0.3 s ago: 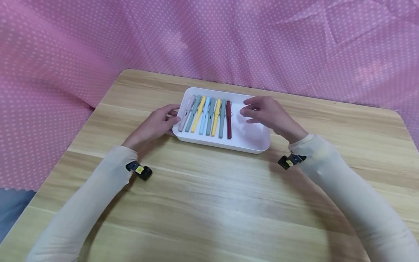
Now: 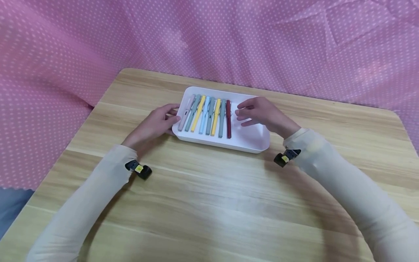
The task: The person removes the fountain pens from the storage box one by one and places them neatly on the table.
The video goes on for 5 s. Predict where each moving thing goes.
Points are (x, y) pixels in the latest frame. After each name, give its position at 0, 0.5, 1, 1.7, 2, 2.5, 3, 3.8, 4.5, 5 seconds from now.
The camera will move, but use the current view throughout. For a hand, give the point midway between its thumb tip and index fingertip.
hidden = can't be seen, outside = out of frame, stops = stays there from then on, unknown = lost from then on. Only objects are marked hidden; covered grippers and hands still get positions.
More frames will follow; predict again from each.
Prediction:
dark red fountain pen: (228, 119) (228, 119) (228, 121) (229, 121) (230, 120) (233, 113) (243, 106) (282, 108) (298, 126) (303, 126)
right hand: (234, 112) (228, 113) (226, 119) (225, 121) (226, 119) (230, 114) (240, 108) (278, 108) (293, 126) (297, 130)

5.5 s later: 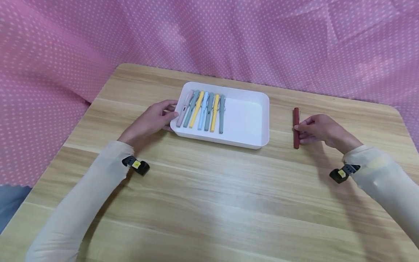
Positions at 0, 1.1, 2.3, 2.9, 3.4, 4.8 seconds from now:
dark red fountain pen: (296, 128) (283, 121) stops
right hand: (293, 130) (298, 112) (228, 96) (219, 110) stops

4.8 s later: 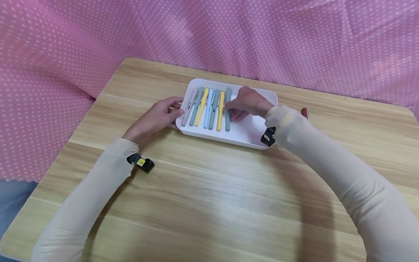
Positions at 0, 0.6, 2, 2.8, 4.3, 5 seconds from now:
gray-green fountain pen: (228, 110) (231, 100) (287, 96) (322, 118) (324, 129) (324, 127)
right hand: (224, 109) (226, 102) (281, 98) (315, 119) (317, 132) (330, 127)

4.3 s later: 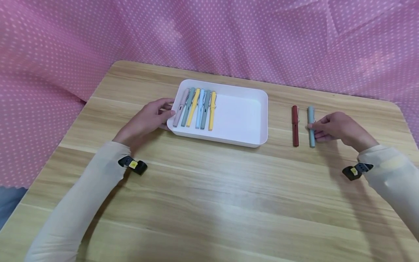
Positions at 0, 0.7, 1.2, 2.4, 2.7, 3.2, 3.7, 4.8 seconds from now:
right hand: (306, 129) (318, 124) (328, 110) (247, 84) (232, 85) (213, 96) (212, 109) (209, 111)

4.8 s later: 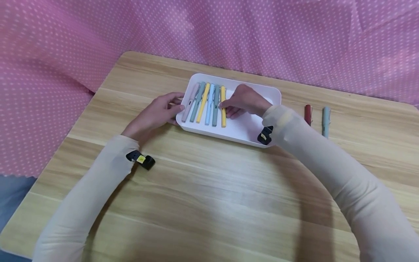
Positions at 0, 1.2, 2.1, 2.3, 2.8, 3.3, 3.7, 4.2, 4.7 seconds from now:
yellow fountain pen: (223, 107) (231, 94) (260, 89) (270, 90) (301, 95) (331, 111) (343, 122) (343, 131) (343, 133)
right hand: (219, 108) (227, 97) (255, 91) (266, 93) (296, 98) (325, 111) (336, 123) (337, 132) (336, 135)

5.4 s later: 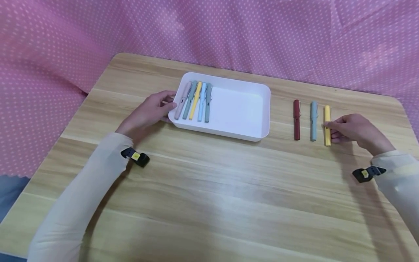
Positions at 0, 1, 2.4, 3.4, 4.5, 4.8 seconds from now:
right hand: (321, 128) (329, 112) (242, 79) (210, 101) (205, 105) (205, 106)

